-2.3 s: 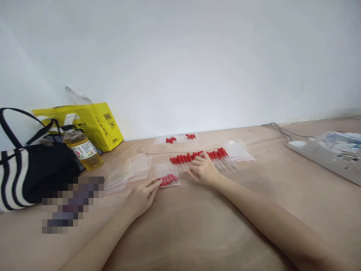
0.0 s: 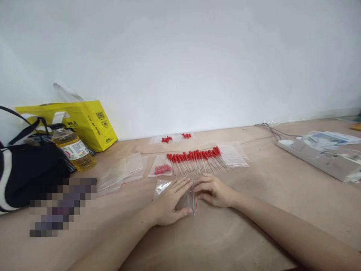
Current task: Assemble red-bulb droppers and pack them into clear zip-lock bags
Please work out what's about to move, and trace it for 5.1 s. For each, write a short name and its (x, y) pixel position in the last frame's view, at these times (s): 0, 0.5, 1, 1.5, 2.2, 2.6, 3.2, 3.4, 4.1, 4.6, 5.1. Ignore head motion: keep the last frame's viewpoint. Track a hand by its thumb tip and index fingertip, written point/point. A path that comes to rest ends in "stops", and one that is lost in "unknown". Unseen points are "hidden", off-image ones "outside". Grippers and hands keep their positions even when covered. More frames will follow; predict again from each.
red-bulb dropper: hidden hidden hidden hidden (215, 160) (213, 160) (210, 171) (204, 176) (184, 201) (186, 197) (186, 196)
left hand: (190, 213)/(193, 185) (190, 209)/(191, 184) (189, 208)/(188, 181) (183, 216)/(182, 179) (185, 211)/(185, 180) (185, 211)/(186, 180) (186, 209)/(187, 179) (186, 209)/(187, 179) (187, 207)/(186, 180) (185, 205)/(185, 184) (186, 206)/(187, 185)
right hand: (199, 196)/(194, 197) (199, 201)/(194, 197) (205, 230)/(189, 208) (204, 225)/(192, 212) (206, 153)/(206, 152) (203, 153)/(204, 152) (215, 157)/(218, 157) (209, 166)/(212, 165) (195, 193)/(193, 199) (206, 156)/(204, 155) (201, 151)/(202, 153)

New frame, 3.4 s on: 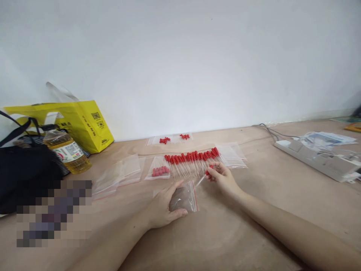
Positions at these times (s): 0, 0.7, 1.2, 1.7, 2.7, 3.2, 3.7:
red-bulb dropper: (203, 178) (183, 205) (185, 199) (185, 199) (185, 199) (185, 200) hidden
red-bulb dropper: hidden hidden (210, 163) (208, 162) (193, 193) (183, 196) (182, 196)
right hand: (208, 167)/(211, 167) (194, 196)/(192, 202) (204, 157)/(203, 156) (200, 152)/(201, 154) (202, 187)/(205, 187) (198, 186)/(198, 187) (195, 153)/(196, 154)

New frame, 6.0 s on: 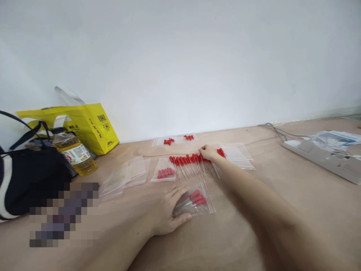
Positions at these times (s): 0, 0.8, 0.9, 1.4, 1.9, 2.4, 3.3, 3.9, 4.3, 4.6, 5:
red-bulb dropper: (204, 162) (214, 190) (213, 191) (207, 191) (200, 198) (193, 196) hidden hidden hidden hidden hidden
red-bulb dropper: hidden hidden hidden hidden hidden hidden (203, 164) (209, 160) (218, 180) (214, 182) (203, 196)
left hand: (189, 216)/(190, 190) (190, 211)/(191, 188) (190, 211)/(192, 188) (191, 210)/(192, 187) (191, 210)/(194, 188) (190, 211)/(191, 187) (188, 210)/(190, 187) (188, 209)/(190, 187) (191, 206)/(191, 184) (186, 207)/(187, 184) (189, 208)/(189, 187)
right hand: (200, 150)/(200, 153) (221, 173)/(223, 177) (220, 175)/(223, 180) (218, 180)/(218, 181) (210, 198)/(208, 196) (206, 202)/(202, 196) (198, 155)/(199, 155) (207, 146)/(209, 150) (224, 160)/(227, 167) (220, 167)/(224, 173) (212, 194)/(210, 188)

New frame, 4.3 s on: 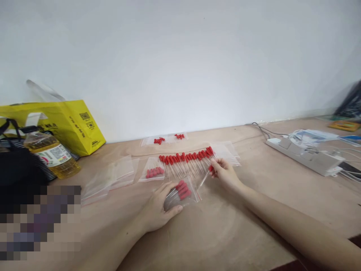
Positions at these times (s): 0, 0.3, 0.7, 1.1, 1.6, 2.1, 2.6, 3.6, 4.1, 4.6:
clear zip-lock bag of red droppers: (153, 169) (153, 169) (153, 169) (153, 169) (153, 169) (153, 169) (152, 169) (152, 170) (151, 166) (153, 161)
clear zip-lock bag: (178, 194) (177, 194) (177, 194) (177, 195) (179, 197) (177, 199) (176, 195) (171, 195) (168, 195) (161, 198)
red-bulb dropper: (205, 178) (202, 180) (190, 194) (183, 199) (180, 204) (178, 206) (179, 204) (169, 203) (168, 203) (156, 205)
left hand: (178, 205)/(179, 184) (174, 206)/(175, 184) (176, 207)/(177, 186) (177, 208)/(178, 186) (179, 210)/(180, 187) (168, 191)/(169, 184) (156, 180)/(158, 172) unknown
right hand: (210, 159)/(214, 165) (207, 165)/(211, 171) (198, 192)/(198, 187) (195, 200)/(195, 197) (195, 193)/(196, 188) (188, 184)/(190, 186) (189, 180)/(193, 182) (187, 182)/(189, 183) (183, 182)/(188, 183) (176, 193)/(175, 188)

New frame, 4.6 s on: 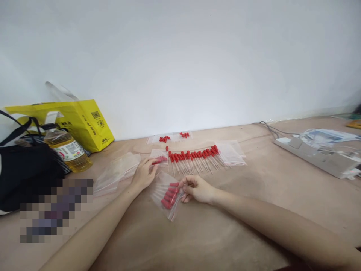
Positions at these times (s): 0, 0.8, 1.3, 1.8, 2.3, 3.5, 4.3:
clear zip-lock bag: (166, 193) (157, 180) (156, 177) (157, 179) (160, 178) (159, 179) (157, 179)
left hand: (157, 164)/(159, 162) (151, 201)/(157, 200) (163, 188)/(165, 187) (166, 190)/(167, 191) (155, 193)/(157, 194) (145, 196)/(152, 195) (154, 195)/(158, 195)
right hand: (181, 189)/(180, 184) (173, 186)/(171, 187) (170, 184)/(172, 183) (168, 188)/(172, 189) (172, 186)/(176, 186) (162, 188)/(166, 191) (169, 188)/(173, 189)

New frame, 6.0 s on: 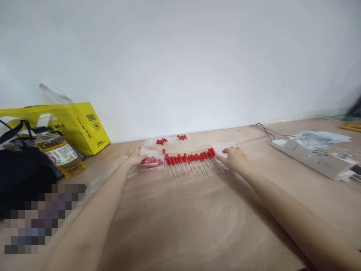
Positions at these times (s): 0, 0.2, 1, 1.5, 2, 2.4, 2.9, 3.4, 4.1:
clear zip-lock bag: (227, 154) (226, 157) (177, 192) (170, 199) (171, 198) (172, 199) stops
red-bulb dropper: (164, 160) (164, 160) (164, 160) (164, 160) (166, 158) (164, 148) (184, 186) (208, 175) (201, 183)
left hand: (148, 156)/(143, 148) (148, 156)/(144, 149) (146, 181)/(149, 175) (163, 157)/(161, 159) (165, 151)/(161, 150) (166, 150)/(165, 152) (185, 191)/(184, 189) (169, 216)/(170, 185) (169, 215)/(171, 185)
right hand: (217, 156)/(223, 154) (215, 166)/(222, 159) (189, 206)/(180, 205) (190, 206)/(186, 199) (191, 203)/(189, 199) (194, 184)/(190, 180) (194, 185)/(193, 183) (214, 168)/(216, 169) (207, 177)/(209, 177)

